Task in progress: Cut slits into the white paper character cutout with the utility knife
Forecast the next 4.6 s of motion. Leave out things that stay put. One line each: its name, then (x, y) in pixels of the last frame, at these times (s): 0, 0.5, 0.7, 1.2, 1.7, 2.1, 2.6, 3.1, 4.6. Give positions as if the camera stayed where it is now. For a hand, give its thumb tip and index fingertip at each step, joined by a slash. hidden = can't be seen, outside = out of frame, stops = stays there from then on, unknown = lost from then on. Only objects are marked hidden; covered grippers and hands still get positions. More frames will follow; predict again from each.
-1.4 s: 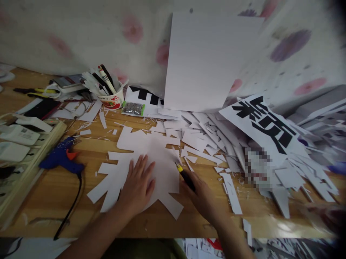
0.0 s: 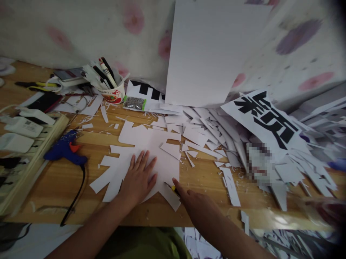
white paper character cutout: (142, 163) (142, 163) (142, 163) (141, 161) (139, 157) stops
yellow and black utility knife: (177, 192) (182, 196) (191, 198) (179, 188) (181, 161) (194, 168) (216, 177) (183, 183) (171, 158)
small white paper offcut: (170, 150) (170, 150) (170, 150) (170, 150) (170, 150) (167, 135) (208, 116) hidden hidden
right hand: (196, 210)/(173, 182) (203, 215)/(179, 186) (195, 205)/(186, 186) (180, 173)/(181, 165) (178, 150)/(177, 144) (191, 156)/(189, 154) (215, 166)/(209, 163) (182, 170)/(182, 163) (174, 164)/(170, 148)

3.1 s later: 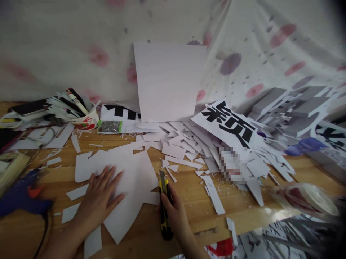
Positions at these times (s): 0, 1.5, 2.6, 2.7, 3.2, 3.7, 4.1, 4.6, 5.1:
yellow and black utility knife: (165, 205) (151, 180) (150, 171) (150, 169) (143, 170) (141, 169) stops
left hand: (124, 193)/(123, 173) (138, 190)/(134, 171) (137, 191)/(129, 172) (137, 191)/(128, 172) (135, 191)/(128, 172) stops
right hand: (161, 192)/(164, 182) (155, 186)/(150, 168) (153, 175)/(149, 160) (153, 174)/(149, 160) (148, 174)/(143, 160) (145, 173)/(141, 160) (144, 175)/(141, 160) (145, 171)/(139, 157) (146, 174)/(140, 159)

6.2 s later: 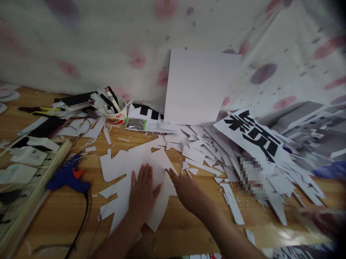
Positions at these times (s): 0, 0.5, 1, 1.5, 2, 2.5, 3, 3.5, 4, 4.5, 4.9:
yellow and black utility knife: (172, 178) (176, 187) (180, 194) (180, 194) (180, 194) (174, 182) (167, 179) (166, 179) (166, 178) (167, 177) (169, 181)
right hand: (180, 186)/(171, 169) (188, 198)/(175, 178) (194, 207)/(179, 186) (195, 208)/(179, 185) (194, 207)/(179, 185) (177, 186)/(172, 169) (166, 179)/(167, 165) (165, 178)/(165, 162) (167, 178)/(164, 162) (169, 180)/(164, 165) (173, 185)/(167, 170)

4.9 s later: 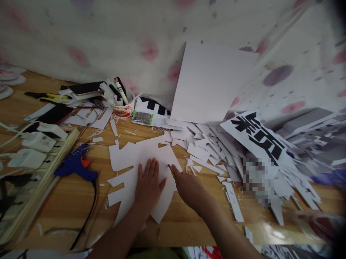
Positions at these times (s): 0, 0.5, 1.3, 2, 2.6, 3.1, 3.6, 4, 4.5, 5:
white paper character cutout: (144, 176) (144, 176) (144, 176) (144, 176) (151, 185) (153, 174) (154, 169) (156, 169) (156, 171) (157, 173)
yellow and black utility knife: (175, 176) (178, 186) (179, 190) (184, 195) (187, 181) (194, 183) (203, 185) (205, 186) (204, 187) (204, 189)
left hand: (164, 177)/(158, 162) (164, 177)/(159, 161) (165, 177)/(158, 162) (165, 179)/(159, 162) (149, 184)/(149, 167) (130, 161)/(129, 142) (127, 152)/(128, 135) (122, 156)/(126, 138) (123, 159)/(128, 140) (126, 160)/(130, 142)
right hand: (179, 180)/(173, 165) (186, 194)/(177, 174) (188, 200)/(178, 181) (188, 199)/(180, 182) (184, 169)/(186, 159) (193, 171)/(195, 159) (203, 173)/(201, 161) (205, 174)/(203, 161) stops

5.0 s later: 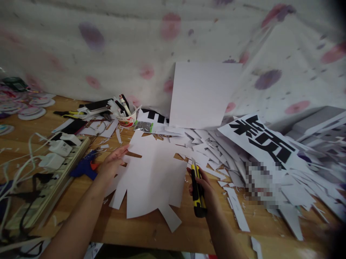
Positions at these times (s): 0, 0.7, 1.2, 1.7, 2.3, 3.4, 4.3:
white paper character cutout: (154, 175) (153, 174) (151, 178) (146, 185) (143, 183) (142, 184) (142, 173)
yellow and black utility knife: (197, 190) (193, 186) (192, 186) (184, 192) (176, 173) (165, 189) (178, 167)
left hand: (125, 161)/(129, 146) (126, 164)/(131, 147) (124, 167)/(129, 151) (150, 183)/(156, 170) (155, 195)/(159, 178) (151, 184)/(150, 169) (140, 167)/(139, 157)
right hand: (196, 177)/(198, 164) (191, 175)/(194, 163) (191, 174)/(194, 163) (178, 183)/(180, 169) (177, 175)/(168, 164) (163, 185)/(161, 169) (174, 154)/(181, 143)

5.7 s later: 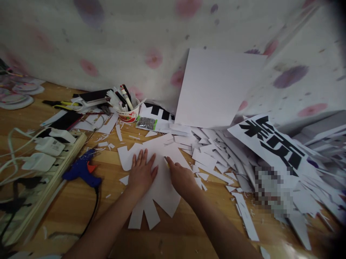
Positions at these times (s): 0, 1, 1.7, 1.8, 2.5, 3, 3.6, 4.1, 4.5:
white paper character cutout: (154, 176) (152, 178) (152, 178) (152, 178) (152, 178) (152, 178) (152, 165) stops
yellow and black utility knife: (170, 165) (171, 169) (172, 170) (172, 170) (174, 173) (175, 172) (169, 156) (169, 156) (171, 159)
right hand: (173, 170)/(168, 157) (174, 171)/(168, 159) (175, 173)/(169, 162) (175, 173)/(169, 162) (179, 176)/(171, 164) (181, 178)/(170, 161) (172, 157)/(164, 150) (175, 159)/(165, 151) (177, 162)/(166, 153)

